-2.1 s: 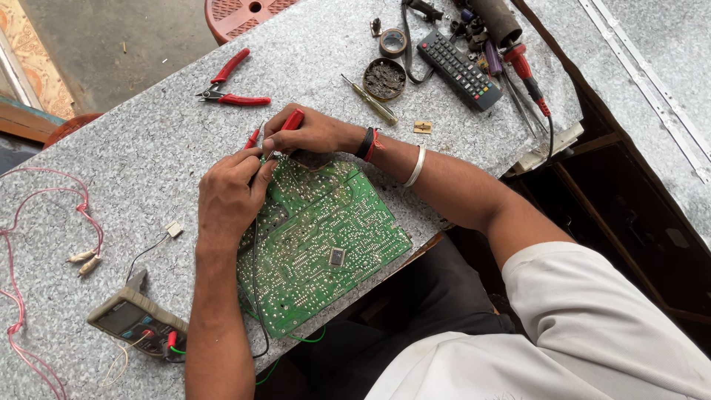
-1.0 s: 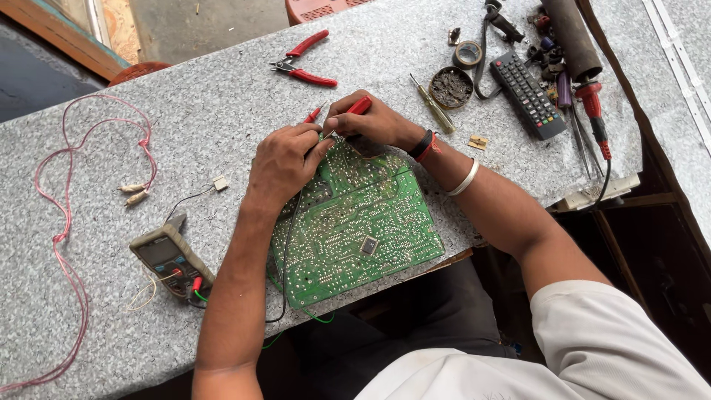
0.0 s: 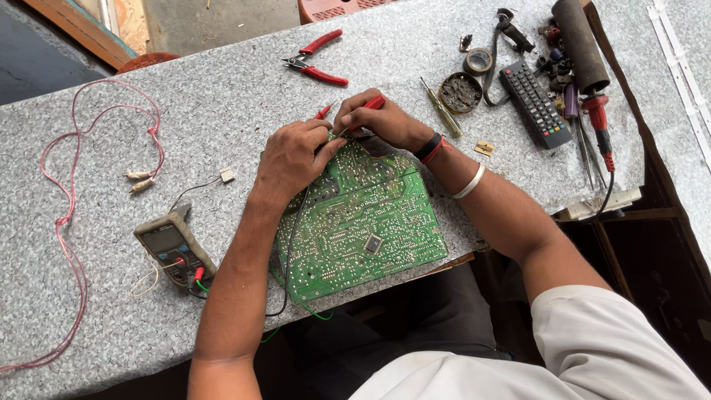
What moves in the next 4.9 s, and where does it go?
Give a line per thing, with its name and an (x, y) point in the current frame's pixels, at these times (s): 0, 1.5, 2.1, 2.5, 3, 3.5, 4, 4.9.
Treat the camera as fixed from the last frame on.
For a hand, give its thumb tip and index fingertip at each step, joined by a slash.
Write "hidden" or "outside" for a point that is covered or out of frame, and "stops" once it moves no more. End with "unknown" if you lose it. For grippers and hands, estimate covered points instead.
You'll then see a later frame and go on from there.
red-handled screwdriver: (360, 116) (372, 109) (370, 110) (370, 108) (374, 108) (371, 108) (367, 111) (363, 111)
right hand: (347, 120)/(340, 131) (364, 106)/(364, 122) (362, 107)/(363, 124) (361, 105)/(370, 119) (364, 105)/(373, 117) (358, 107)/(371, 118) (354, 108)/(366, 121) (350, 107)/(359, 122)

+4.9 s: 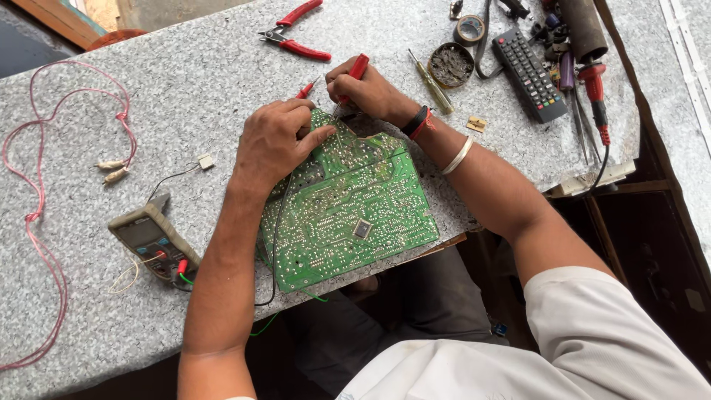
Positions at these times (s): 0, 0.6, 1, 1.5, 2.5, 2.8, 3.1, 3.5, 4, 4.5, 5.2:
red-handled screwdriver: (349, 89) (344, 89) (344, 88) (339, 93) (347, 90) (348, 88) (349, 87) (349, 88) (350, 86) (362, 77) (354, 82)
right hand: (336, 85)/(345, 100) (330, 85)/(346, 99) (328, 86)/(344, 100) (325, 89)/(337, 103) (333, 86)/(345, 101) (335, 84)/(346, 101) (336, 84)/(346, 100) (335, 85)/(347, 100) (336, 82)/(345, 101) (350, 65)/(364, 82) (342, 74)/(355, 91)

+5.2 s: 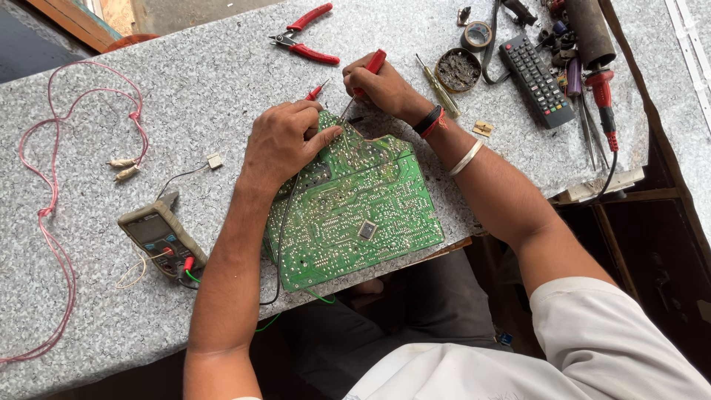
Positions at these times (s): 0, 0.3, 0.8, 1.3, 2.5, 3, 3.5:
left hand: (341, 136)/(307, 137) (340, 136)/(308, 136) (342, 136)/(308, 135) (342, 136)/(309, 136) (344, 136)/(310, 135) (344, 136)/(310, 136) (345, 130)/(315, 125)

